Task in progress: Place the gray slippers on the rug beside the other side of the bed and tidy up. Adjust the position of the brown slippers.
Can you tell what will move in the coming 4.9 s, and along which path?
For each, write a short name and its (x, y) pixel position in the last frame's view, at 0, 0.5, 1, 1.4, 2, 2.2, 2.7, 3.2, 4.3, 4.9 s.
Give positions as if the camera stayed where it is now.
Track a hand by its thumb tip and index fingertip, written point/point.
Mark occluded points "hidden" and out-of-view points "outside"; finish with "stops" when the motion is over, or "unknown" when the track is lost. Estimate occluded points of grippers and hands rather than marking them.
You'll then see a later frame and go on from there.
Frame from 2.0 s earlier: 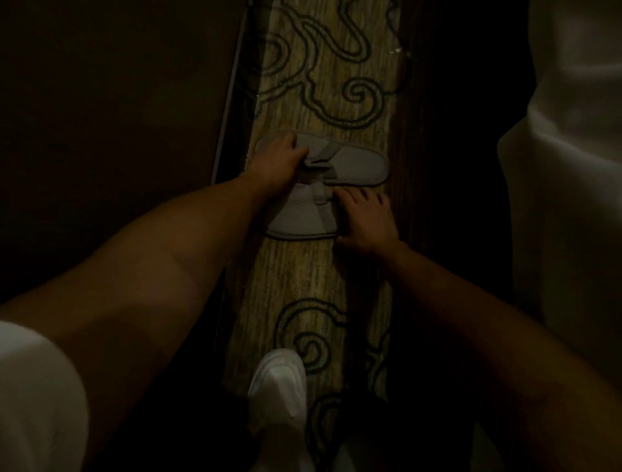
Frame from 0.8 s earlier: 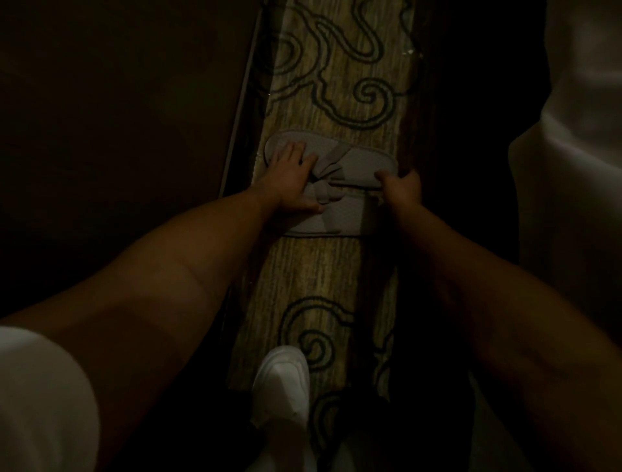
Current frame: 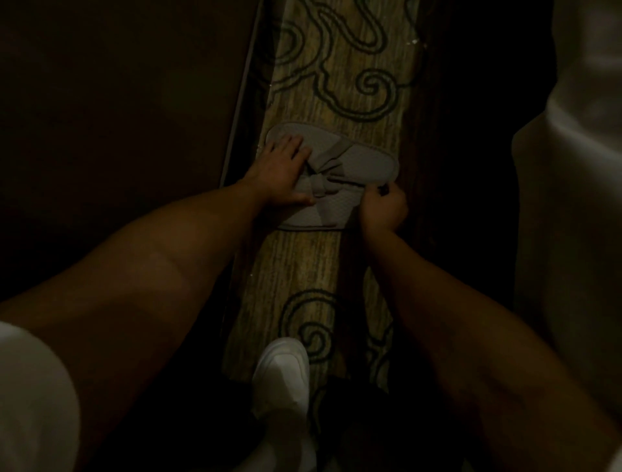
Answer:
gray slipper: (332, 155) (329, 154) (330, 155) (333, 153) (335, 169) (335, 169) (335, 169) (335, 169) hidden hidden
gray slipper: (331, 205) (329, 206) (329, 205) (327, 206) (317, 211) (317, 211) (317, 211) (317, 211) hidden hidden
left hand: (316, 200)/(308, 143) (316, 195)/(299, 155) (314, 193)/(299, 149) (313, 187)/(309, 137) unknown
right hand: (375, 184)/(379, 183) (366, 182)/(373, 183) (365, 179)/(388, 170) (341, 210)/(363, 175) unknown

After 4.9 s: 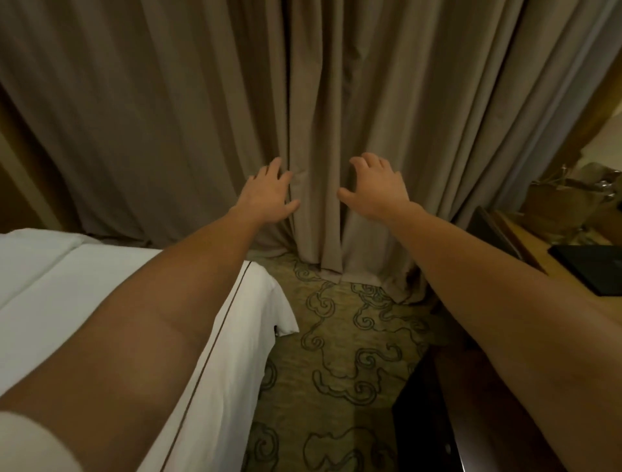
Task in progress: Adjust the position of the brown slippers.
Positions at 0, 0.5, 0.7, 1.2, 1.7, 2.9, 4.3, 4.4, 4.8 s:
left hand: (299, 200)/(290, 172) (293, 156)/(283, 145) (275, 147)/(269, 133) (247, 138)/(236, 130) (189, 158)/(176, 150) (186, 265)/(172, 267) (200, 286)/(185, 284) stops
right hand: (341, 186)/(355, 157) (323, 148)/(324, 133) (314, 141)/(311, 130) (269, 128)/(262, 117) (215, 143)/(206, 135) (189, 254)/(181, 248) (203, 277)/(196, 273) (203, 277)/(196, 272) (199, 273)/(198, 274)

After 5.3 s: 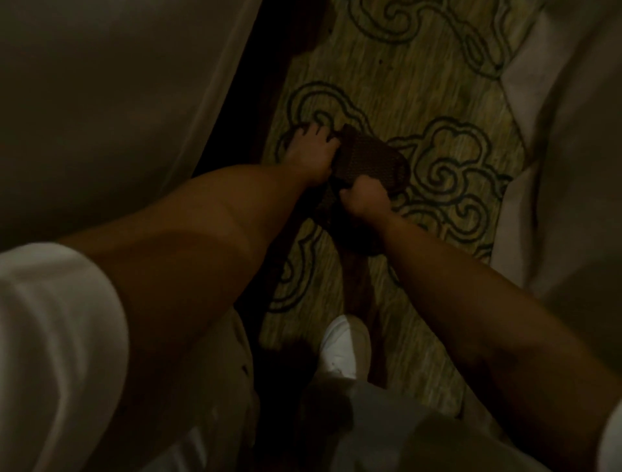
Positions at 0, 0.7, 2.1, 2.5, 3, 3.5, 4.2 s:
brown slipper: (348, 156) (343, 155) (338, 145) (339, 145) (343, 147) (343, 144) hidden
brown slipper: (350, 214) (343, 213) (342, 202) (342, 204) (337, 199) (338, 202) hidden
left hand: (329, 165)/(333, 140) (336, 177)/(327, 163) (331, 164)/(321, 146) (329, 163)/(324, 159) (333, 166)/(325, 158) (342, 169)/(338, 127) unknown
right hand: (343, 192)/(357, 193) (375, 219)/(399, 216) (350, 224)/(349, 191) (345, 219)/(349, 194) (346, 213)/(346, 198) (366, 186)/(383, 152) unknown

